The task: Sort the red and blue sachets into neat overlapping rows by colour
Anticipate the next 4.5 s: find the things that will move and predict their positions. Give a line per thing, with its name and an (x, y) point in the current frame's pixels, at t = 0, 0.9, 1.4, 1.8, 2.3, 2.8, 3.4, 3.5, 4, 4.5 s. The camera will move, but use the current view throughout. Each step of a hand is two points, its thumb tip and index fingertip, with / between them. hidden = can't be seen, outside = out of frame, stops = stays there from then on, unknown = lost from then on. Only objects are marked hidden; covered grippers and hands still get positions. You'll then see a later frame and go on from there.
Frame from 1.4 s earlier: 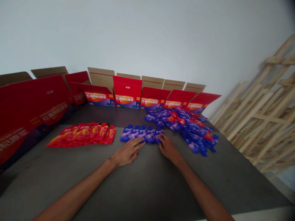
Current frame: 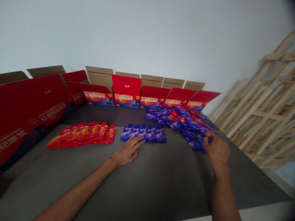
blue sachet: (210, 140) (167, 135) (164, 135) stops
blue sachet: hidden hidden hidden (191, 131) (203, 134) (169, 133) (169, 134) stops
right hand: (206, 137)/(206, 136) (172, 141)/(169, 139) (183, 130)/(183, 128) (189, 128)/(190, 125) (200, 130)/(200, 130) (169, 135)/(167, 136) (168, 140)/(166, 138) (172, 136)/(170, 133) (190, 124)/(196, 125) (192, 127)/(196, 127)

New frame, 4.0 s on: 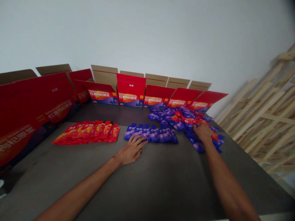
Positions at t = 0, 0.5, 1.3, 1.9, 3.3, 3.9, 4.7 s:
blue sachet: hidden (200, 134) (202, 130) (163, 135) stops
blue sachet: hidden hidden hidden hidden (190, 131) (189, 133) (157, 131)
left hand: (140, 151)/(149, 143) (140, 151)/(149, 143) (140, 151)/(149, 143) (141, 151)/(149, 143) (141, 151)/(149, 143) (141, 153)/(150, 147) (142, 155)/(148, 154)
right hand: (194, 125)/(200, 126) (196, 128)/(200, 128) (198, 126)/(199, 125) (159, 139)/(157, 136) (186, 125)/(189, 125) (188, 130)/(189, 129) (156, 131)/(154, 131)

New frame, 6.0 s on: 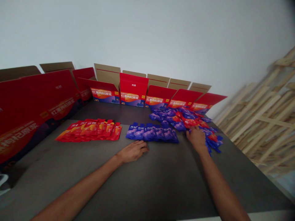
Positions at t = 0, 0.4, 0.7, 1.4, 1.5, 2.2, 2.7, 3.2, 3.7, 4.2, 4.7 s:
blue sachet: hidden (192, 135) (195, 137) (148, 131) (147, 132) (151, 133) (151, 133) (151, 133) (151, 133) hidden hidden
blue sachet: hidden hidden hidden hidden hidden hidden hidden (201, 141) (203, 137) (153, 127) (137, 130)
left hand: (143, 152)/(148, 152) (143, 152)/(148, 152) (143, 153)/(148, 152) (145, 158)/(147, 159) (144, 159)/(147, 160) (143, 160)/(146, 161) stops
right hand: (188, 131)/(190, 129) (191, 135)/(191, 132) (195, 133)/(195, 134) (147, 133)/(146, 134) (145, 135)/(144, 135) (158, 129)/(157, 125) (189, 137)/(190, 133) (196, 139)/(194, 135) (199, 136)/(199, 135) (156, 128)/(153, 128) (137, 133)/(135, 132)

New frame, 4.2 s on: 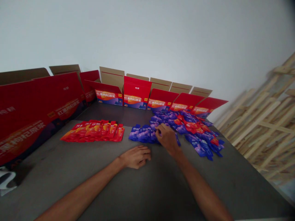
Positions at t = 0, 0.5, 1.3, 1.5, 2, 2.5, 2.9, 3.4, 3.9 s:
blue sachet: (156, 129) (139, 132) stops
blue sachet: hidden hidden hidden hidden (192, 140) (206, 143) (178, 136) (170, 136) (172, 137)
left hand: (145, 161)/(149, 162) (144, 160)/(151, 162) (139, 161)/(142, 164) stops
right hand: (159, 130)/(155, 130) (140, 135)/(138, 134) (154, 130)/(153, 128) (178, 130)/(177, 128) (192, 141)/(193, 139) (204, 139)/(203, 139) (181, 134)/(178, 132) (169, 139)/(165, 138) (175, 134)/(173, 131)

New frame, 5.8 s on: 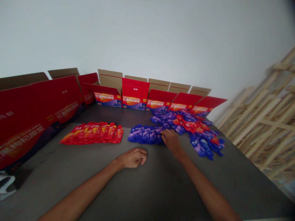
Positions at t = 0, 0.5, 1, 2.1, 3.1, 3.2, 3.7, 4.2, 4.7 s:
blue sachet: hidden hidden hidden (212, 136) (153, 134) (153, 134) stops
right hand: (164, 134)/(160, 134) (159, 139)/(155, 138) (186, 131)/(185, 136) (212, 134)/(213, 134) (150, 138)/(149, 137) (150, 139)/(149, 137) (162, 134)/(161, 134) (198, 133)/(200, 133) (197, 133)/(198, 133)

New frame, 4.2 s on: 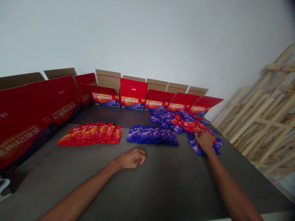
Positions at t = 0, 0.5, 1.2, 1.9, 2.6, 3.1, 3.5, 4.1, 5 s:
blue sachet: hidden (198, 137) (199, 134) (142, 133) stops
blue sachet: hidden hidden hidden hidden hidden hidden hidden (184, 129) (168, 128)
right hand: (196, 132)/(198, 133) (195, 133)/(196, 132) (195, 131)/(193, 130) (142, 137)/(139, 135) (141, 138)/(139, 136) (176, 126)/(176, 127) (183, 131)/(179, 128) (182, 128)/(179, 127) (167, 129)/(165, 130)

